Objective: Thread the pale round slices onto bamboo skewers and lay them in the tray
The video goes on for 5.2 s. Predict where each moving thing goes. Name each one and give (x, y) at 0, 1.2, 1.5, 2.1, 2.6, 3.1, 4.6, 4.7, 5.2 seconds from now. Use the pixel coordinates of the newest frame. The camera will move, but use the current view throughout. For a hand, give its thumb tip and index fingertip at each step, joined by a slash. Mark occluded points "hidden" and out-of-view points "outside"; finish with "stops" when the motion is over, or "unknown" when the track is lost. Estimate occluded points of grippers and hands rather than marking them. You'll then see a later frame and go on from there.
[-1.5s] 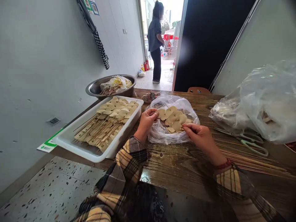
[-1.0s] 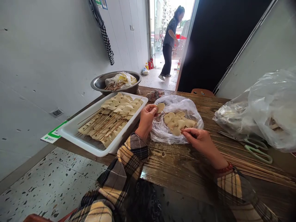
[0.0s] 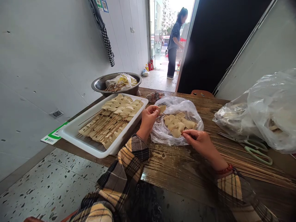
bamboo skewer loaded with pale slices: (176, 126) (176, 126) (176, 125) (176, 124) (176, 123) (174, 123) (178, 117) (177, 118) (176, 119)
pale round slice: (161, 110) (162, 110) (163, 111) (164, 110) (168, 111) (166, 112) (173, 107) (172, 107) (171, 110)
left hand: (162, 109)/(160, 110) (161, 111)/(159, 111) (163, 111)/(161, 111) (163, 112)/(161, 112) (166, 112)/(164, 112) (168, 111)/(170, 111) (177, 119)/(176, 116) (177, 118)/(177, 117) (178, 122)/(178, 119)
right hand: (183, 134)/(180, 136) (183, 135)/(179, 135) (183, 134)/(180, 134) (182, 133)/(180, 134) (183, 132)/(180, 133) (181, 133)/(178, 133) (186, 129)/(182, 128) (185, 130)/(181, 129) (183, 132)/(181, 132)

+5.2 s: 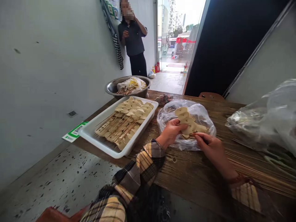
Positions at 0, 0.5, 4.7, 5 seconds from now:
bamboo skewer loaded with pale slices: (187, 123) (185, 123) (126, 111) (127, 108)
pale round slice: (182, 113) (178, 114) (105, 108) hidden
right hand: (194, 136)/(191, 135) (191, 140)/(190, 138) (126, 115)/(126, 110) (195, 122)/(195, 116)

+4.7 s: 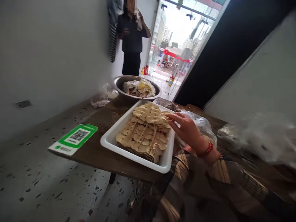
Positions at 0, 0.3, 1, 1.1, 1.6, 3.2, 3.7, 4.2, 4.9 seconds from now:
handful of pale round slices: hidden hidden hidden hidden hidden (202, 137) (205, 135) (209, 133) (213, 147)
right hand: (170, 123)/(166, 118) (224, 135)/(219, 130) (229, 154)/(225, 149) (224, 150)/(221, 148) (223, 144)/(220, 144) (226, 134)/(221, 134) stops

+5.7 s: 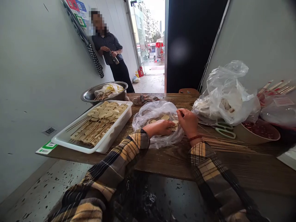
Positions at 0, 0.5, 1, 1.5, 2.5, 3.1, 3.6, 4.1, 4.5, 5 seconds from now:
thin bamboo skewer: (182, 117) (182, 117) (182, 117) (182, 117) (182, 117) (181, 117) (181, 117) (181, 117) (180, 117) (176, 117)
handful of pale round slices: (171, 125) (172, 123) (159, 117) (162, 126) (161, 123) stops
left hand: (170, 131)/(174, 129) (171, 127)/(174, 126) (161, 114)/(162, 113) (161, 119)/(162, 117) (153, 130)/(156, 127) (152, 122)/(154, 122) (152, 115)/(155, 112) (155, 118)/(160, 115) (150, 111)/(152, 111) (152, 115)/(151, 114)
right hand: (178, 111)/(177, 112) (178, 111)/(177, 112) (178, 111)/(177, 112) (178, 111)/(178, 112) (177, 111)/(177, 112) (177, 111)/(177, 112) (177, 111)/(176, 113) (177, 112)/(177, 112) (177, 112)/(176, 113) (172, 114)/(170, 114)

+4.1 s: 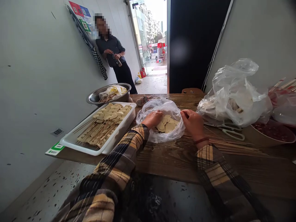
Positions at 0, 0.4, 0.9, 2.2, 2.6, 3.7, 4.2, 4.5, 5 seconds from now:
thin bamboo skewer: (185, 118) (185, 118) (180, 118) (167, 119) (159, 124) (168, 137) stops
pale round slice: hidden (155, 117) (157, 116) (157, 117) (152, 118) (158, 124) stops
left hand: (159, 119)/(164, 116) (154, 112)/(156, 112) (156, 116)/(155, 116) (155, 119)/(155, 116) (153, 118)/(154, 115) (154, 115)/(154, 113) (153, 114)/(152, 113) (153, 115)/(153, 115) (154, 116)/(154, 115)
right hand: (181, 113)/(181, 113) (181, 113)/(181, 114) (176, 115)/(174, 116) (166, 121)/(163, 116) (154, 117)/(153, 116) (161, 124)/(158, 124) stops

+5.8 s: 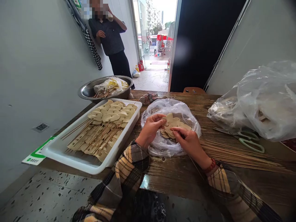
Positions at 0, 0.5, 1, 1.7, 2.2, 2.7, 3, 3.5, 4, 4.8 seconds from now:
thin bamboo skewer: (184, 146) (185, 146) (184, 146) (186, 146) (185, 145) (184, 145) (184, 138) (188, 134) (188, 133) (181, 143)
pale round slice: (170, 130) (171, 131) (170, 131) (172, 131) (173, 131) (171, 131) (178, 127) (181, 124) (181, 124) (172, 133)
pale round slice: (168, 118) (170, 121) (170, 119) (169, 121) (174, 121) (170, 119) (176, 121) (179, 118) (179, 117) (168, 129)
pale round slice: hidden hidden hidden hidden hidden hidden hidden (168, 120) (167, 121) (158, 114)
left hand: (168, 121)/(167, 118) (169, 121)/(168, 120) (170, 121)/(169, 119) (170, 125)/(170, 117) (173, 121)/(170, 129) (172, 119)/(169, 125) (175, 122)/(176, 125) (168, 130)/(173, 125) (168, 124)/(166, 125) (158, 114)/(156, 113)
right hand: (174, 132)/(169, 130) (173, 132)/(169, 130) (174, 131)/(170, 129) (174, 130)/(173, 133) (174, 129)/(172, 131) (174, 130)/(170, 130) (178, 126)/(176, 128) (182, 123)/(180, 125) (182, 123)/(179, 123) (172, 133)/(170, 135)

